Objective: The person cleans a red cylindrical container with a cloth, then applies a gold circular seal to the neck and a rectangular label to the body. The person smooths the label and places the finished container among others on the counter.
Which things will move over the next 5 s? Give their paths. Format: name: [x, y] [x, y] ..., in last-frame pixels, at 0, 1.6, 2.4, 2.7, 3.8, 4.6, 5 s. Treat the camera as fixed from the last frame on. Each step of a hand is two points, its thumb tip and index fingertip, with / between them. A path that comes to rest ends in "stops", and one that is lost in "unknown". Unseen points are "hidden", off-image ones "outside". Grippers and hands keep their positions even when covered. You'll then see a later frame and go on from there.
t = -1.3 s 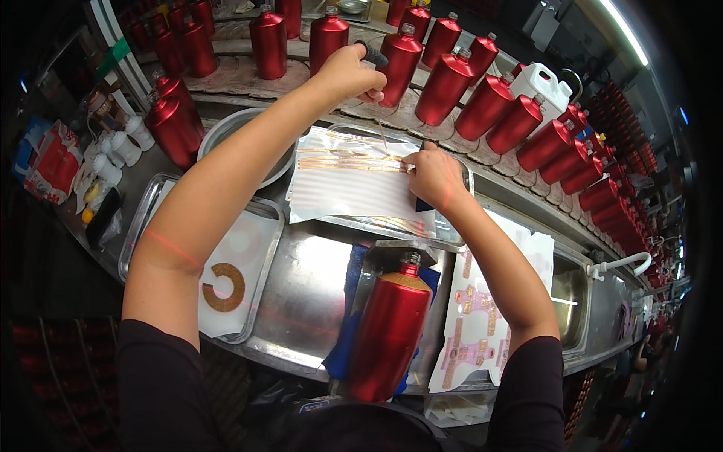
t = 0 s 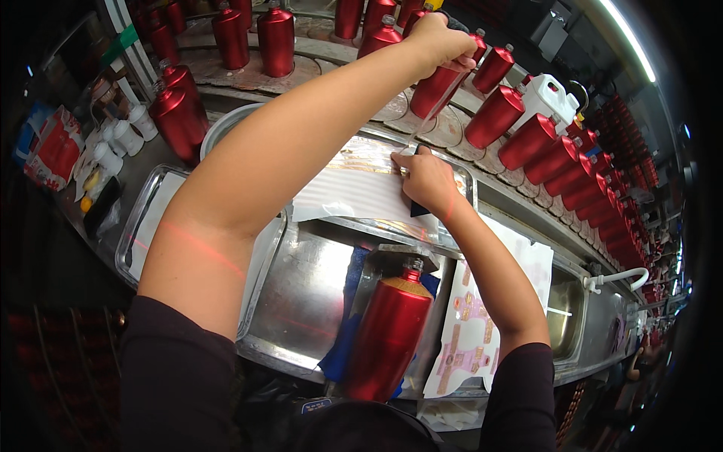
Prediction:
thin gold decal strip: [436, 106] [500, 425] [375, 386] [376, 385] [381, 385] stops
blue scraper card: [417, 208] outside [438, 442] [413, 431] [416, 427] stops
left hand: [471, 49]/[462, 35] outside/[573, 392] [345, 375]/[354, 348] [349, 376]/[349, 331] [356, 375]/[355, 324] [345, 364]/[348, 317] [362, 383]/[357, 327]
right hand: [413, 177]/[395, 160] [491, 431]/[479, 420] [399, 393]/[405, 395] [407, 393]/[410, 398] [416, 388]/[415, 394] stops

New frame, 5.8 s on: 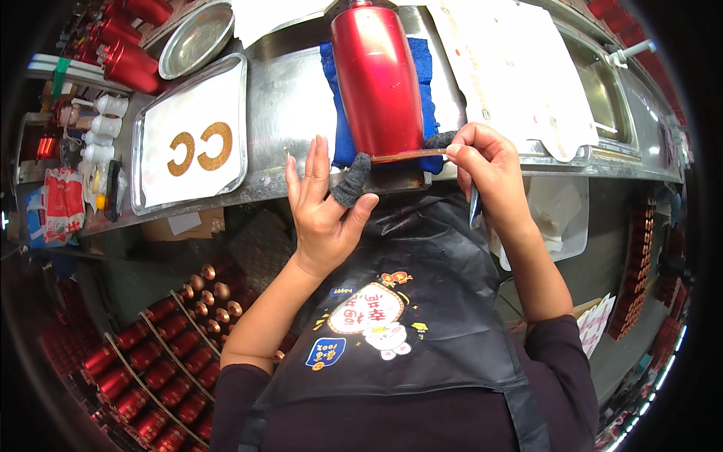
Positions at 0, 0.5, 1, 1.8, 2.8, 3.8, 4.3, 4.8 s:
left hand: [377, 198]/[366, 170] [376, 193]/[377, 168] [400, 162]/[397, 115] [368, 191]/[371, 164] [368, 199]/[358, 168] [368, 194]/[355, 159] [370, 184]/[378, 158] [389, 163]/[382, 115]
right hand: [449, 145]/[454, 153] [443, 144]/[447, 151] [433, 150]/[438, 157] [438, 152]/[446, 156] [437, 160]/[449, 164] [435, 157]/[442, 162] [436, 151]/[441, 157] [427, 158]/[433, 161]

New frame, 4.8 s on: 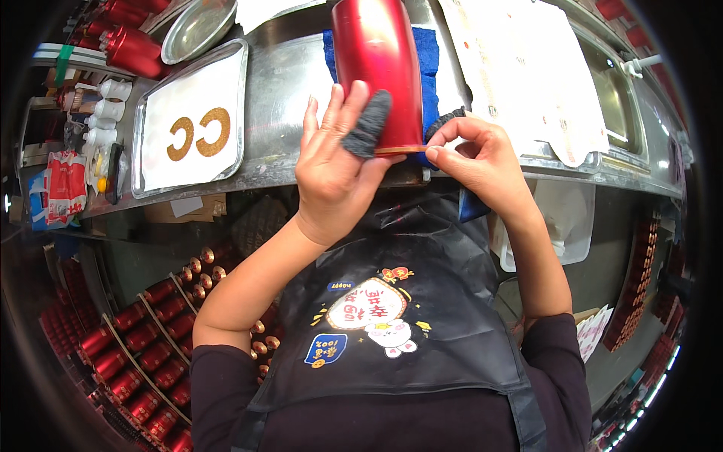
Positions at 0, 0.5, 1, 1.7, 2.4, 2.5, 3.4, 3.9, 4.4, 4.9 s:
thin gold decal strip: [400, 149] [403, 149] [407, 148] [389, 151] [388, 150] [403, 149] [403, 149] [386, 151] [397, 150] [370, 151]
blue scraper card: [471, 206] [486, 206] [481, 203] [463, 207] [469, 202] [467, 200] [469, 204] [461, 208] [402, 215] [429, 217]
left hand: [390, 156]/[385, 105] [364, 182]/[355, 150] [372, 178]/[374, 154] [372, 168]/[359, 126] [378, 169]/[399, 145] [390, 162]/[414, 138] [369, 176]/[378, 154] [384, 163]/[367, 113] [363, 189]/[358, 163] [381, 167]/[380, 131]
right hand: [430, 153]/[437, 156] [448, 148]/[458, 154] [444, 146]/[452, 151] [426, 152]/[431, 155] [433, 148]/[436, 153] [430, 147]/[434, 152] [432, 148]/[436, 153] [429, 147]/[426, 156] [380, 150]/[427, 127] [416, 151]/[422, 132]

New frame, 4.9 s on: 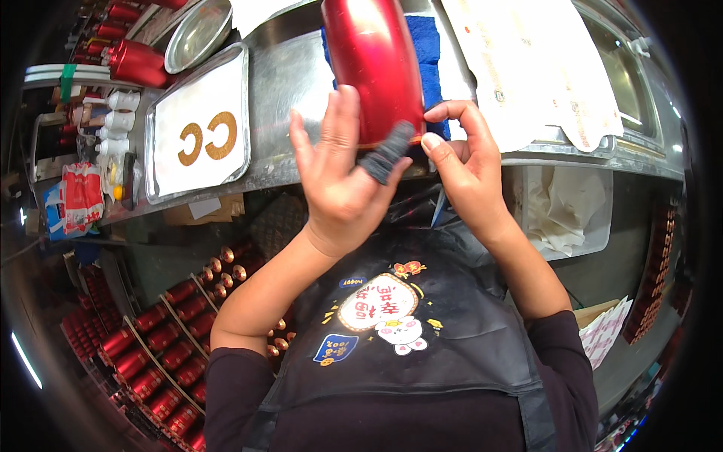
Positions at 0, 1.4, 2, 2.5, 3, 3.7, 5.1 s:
thin gold decal strip: [375, 145] [389, 148] [403, 144] [378, 146] [394, 141] [405, 139] hidden
blue scraper card: [439, 210] hidden hidden [406, 211] [407, 205] hidden hidden
left hand: [389, 160]/[384, 124] [367, 189]/[356, 154] [374, 192]/[365, 155] [371, 190]/[362, 154] [378, 183]/[367, 153] [372, 161]/[355, 104] [400, 140]/[376, 77]
right hand: [423, 142]/[428, 123] [368, 155]/[417, 96] [381, 142]/[418, 96] [399, 137]/[413, 101] [410, 136]/[415, 100] [405, 181]/[381, 166] [425, 184]/[394, 161]

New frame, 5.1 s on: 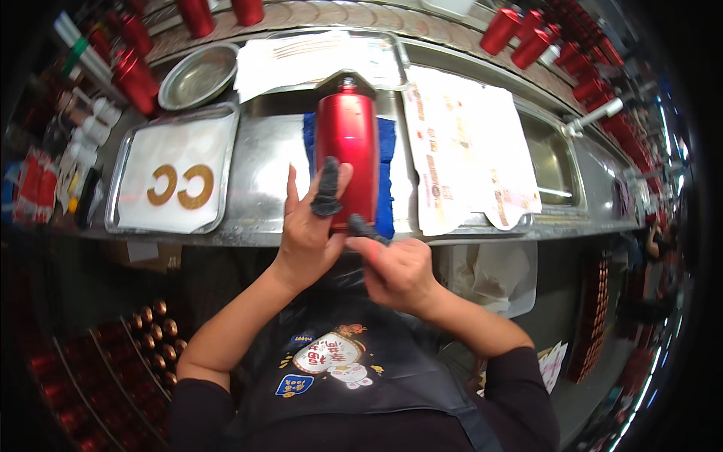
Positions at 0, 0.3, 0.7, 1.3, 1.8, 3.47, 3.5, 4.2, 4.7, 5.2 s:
red bottle: [347, 153] [350, 156] [346, 158] [346, 165] [344, 167] [341, 164] [342, 164] [345, 168] [350, 162] [344, 151]
thin gold decal strip: hidden [334, 228] [346, 229] [356, 238] [354, 243] [339, 236] [340, 236] [354, 242] [350, 231] [349, 230]
gold-lettered label decal: [429, 110] [429, 110] [429, 110] [429, 110] [429, 110] [406, 103] [407, 102] [437, 107] [442, 83] [459, 147]
blue scraper card: hidden hidden hidden [466, 121] [469, 126] [444, 127] [445, 125] [475, 127] [496, 106] [566, 173]
left hand: [352, 222]/[347, 170] [344, 222]/[323, 170] [342, 236]/[307, 176] [338, 241]/[304, 181] [335, 242]/[301, 183] [304, 224]/[290, 177] [305, 224]/[291, 176] [337, 250]/[303, 181] [355, 247]/[310, 160] [407, 174]/[411, 123]
right hand: [370, 258]/[350, 238] [366, 254]/[351, 238] [420, 208]/[416, 194] [446, 99]/[467, 97] [451, 101]/[473, 97] [450, 102]/[450, 102] [450, 99]/[451, 99] [466, 100]/[469, 100] [472, 63]/[473, 61] [491, 108]/[498, 97]

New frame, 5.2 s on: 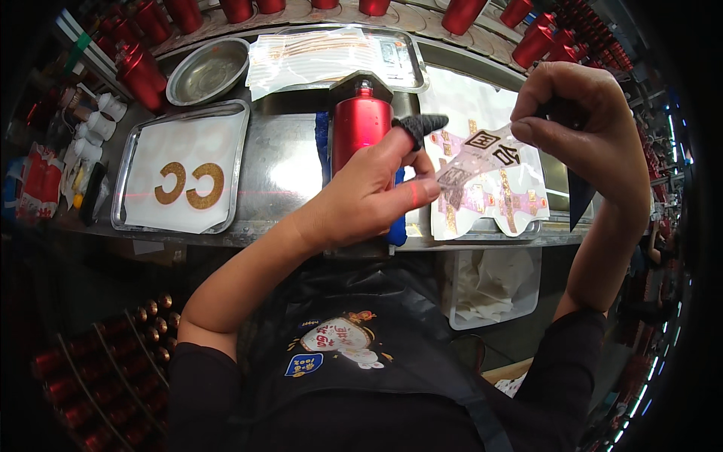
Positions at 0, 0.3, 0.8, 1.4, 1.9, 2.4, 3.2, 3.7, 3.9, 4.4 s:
red bottle: [361, 127] [361, 127] [361, 127] [361, 127] [361, 158] [362, 152] [360, 153] [360, 155] [361, 160] [363, 166]
gold-lettered label decal: [477, 160] [383, 172] [368, 164] [367, 169] stops
blue scraper card: [580, 198] [482, 147] [446, 209] [432, 240] hidden hidden hidden [414, 230] [418, 230] [426, 247]
left hand: [424, 185]/[428, 132] [355, 203]/[355, 169] [335, 189]/[327, 171] [330, 200]/[321, 169] [348, 195]/[323, 142] [365, 214]/[357, 150] [362, 222]/[355, 157] [360, 216]/[352, 150] [354, 210]/[341, 143] [353, 216]/[347, 143]
right hand: [512, 127]/[520, 116] [411, 120]/[416, 108] [397, 158]/[412, 121] [389, 208]/[407, 143] [372, 211]/[377, 139] [371, 202]/[376, 132] [375, 203]/[378, 131] [374, 189]/[382, 120] [380, 179]/[385, 119] [381, 213]/[386, 141]

